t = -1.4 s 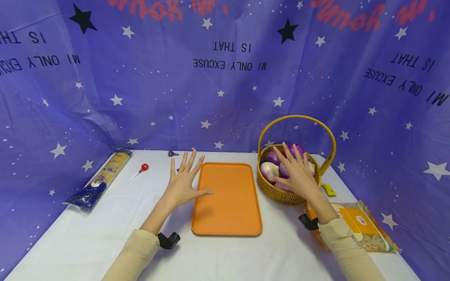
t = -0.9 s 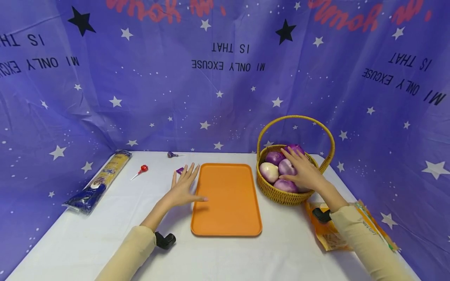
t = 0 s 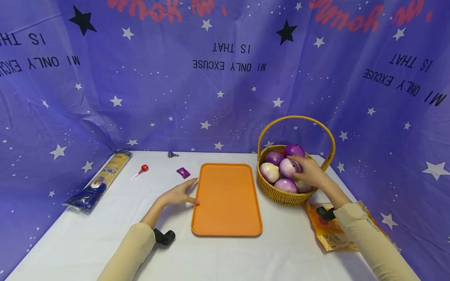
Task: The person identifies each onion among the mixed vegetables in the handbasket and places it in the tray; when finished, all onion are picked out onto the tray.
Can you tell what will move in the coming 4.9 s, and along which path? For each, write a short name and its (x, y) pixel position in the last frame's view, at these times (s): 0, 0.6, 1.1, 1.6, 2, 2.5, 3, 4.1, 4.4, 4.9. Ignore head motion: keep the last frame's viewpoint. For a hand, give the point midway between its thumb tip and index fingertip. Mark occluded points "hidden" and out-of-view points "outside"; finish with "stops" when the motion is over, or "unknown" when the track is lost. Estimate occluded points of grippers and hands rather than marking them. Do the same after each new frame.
pale purple onion: (288, 168) (285, 162) (257, 167) (225, 173) (215, 171) (209, 167) stops
right hand: (289, 166) (285, 162) (256, 167) (223, 172) (213, 169) (205, 165) (207, 164) (259, 160) (266, 165) (266, 170)

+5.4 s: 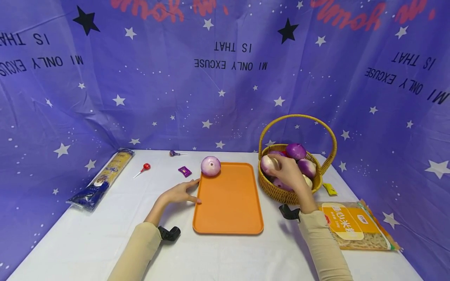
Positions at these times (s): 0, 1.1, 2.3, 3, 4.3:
small white onion: (269, 165) (234, 167) (229, 166) stops
right hand: (267, 163) (230, 167) (227, 163) (258, 160) (275, 160)

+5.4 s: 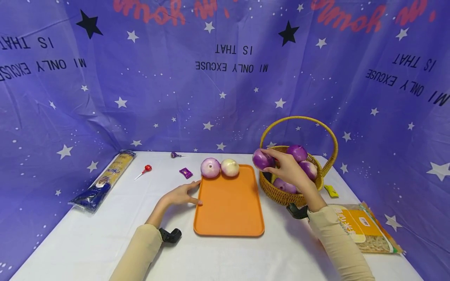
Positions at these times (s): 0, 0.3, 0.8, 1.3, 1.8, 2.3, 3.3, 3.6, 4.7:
dark purple onion: (263, 159) (245, 166) (226, 178) (219, 181) stops
light purple onion: (285, 185) (285, 185) (285, 185) (285, 185) (285, 185) (285, 185) (285, 185) (285, 184) (280, 166)
right hand: (262, 160) (245, 168) (224, 179) (216, 182) (218, 182) (233, 183) (282, 180) (281, 184) (279, 167)

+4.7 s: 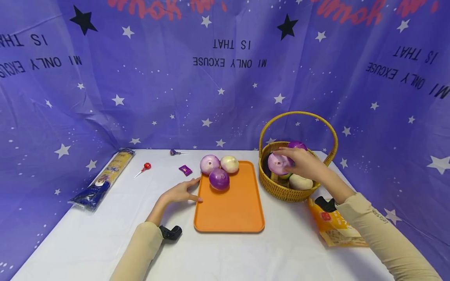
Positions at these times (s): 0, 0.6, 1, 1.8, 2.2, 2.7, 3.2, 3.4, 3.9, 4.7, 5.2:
light purple onion: (279, 162) (248, 171) (240, 176) stops
large bright purple onion: (297, 146) (297, 146) (297, 146) (297, 146) (297, 146) (296, 150) (296, 148) (296, 148) (295, 147) (278, 156) (253, 170)
right hand: (279, 163) (248, 170) (240, 174) (241, 174) (267, 164) (291, 153) (293, 148) (292, 149) (292, 148) (276, 158) (251, 172)

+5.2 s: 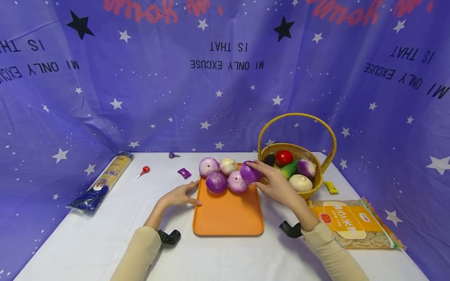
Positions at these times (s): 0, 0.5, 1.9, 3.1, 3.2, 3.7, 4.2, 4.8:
large bright purple onion: (251, 172) (227, 185) (219, 201) (216, 204) stops
right hand: (249, 174) (225, 188) (221, 201) (277, 182) (285, 178) (302, 171) (303, 170) (304, 166)

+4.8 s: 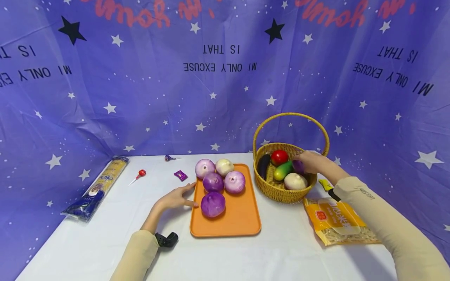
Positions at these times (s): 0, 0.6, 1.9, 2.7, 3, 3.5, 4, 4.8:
purple and white onion: (300, 165) (292, 157) (242, 203) stops
right hand: (298, 165) (291, 157) (240, 203) (244, 202) (242, 202) (242, 202) (252, 195) (289, 179)

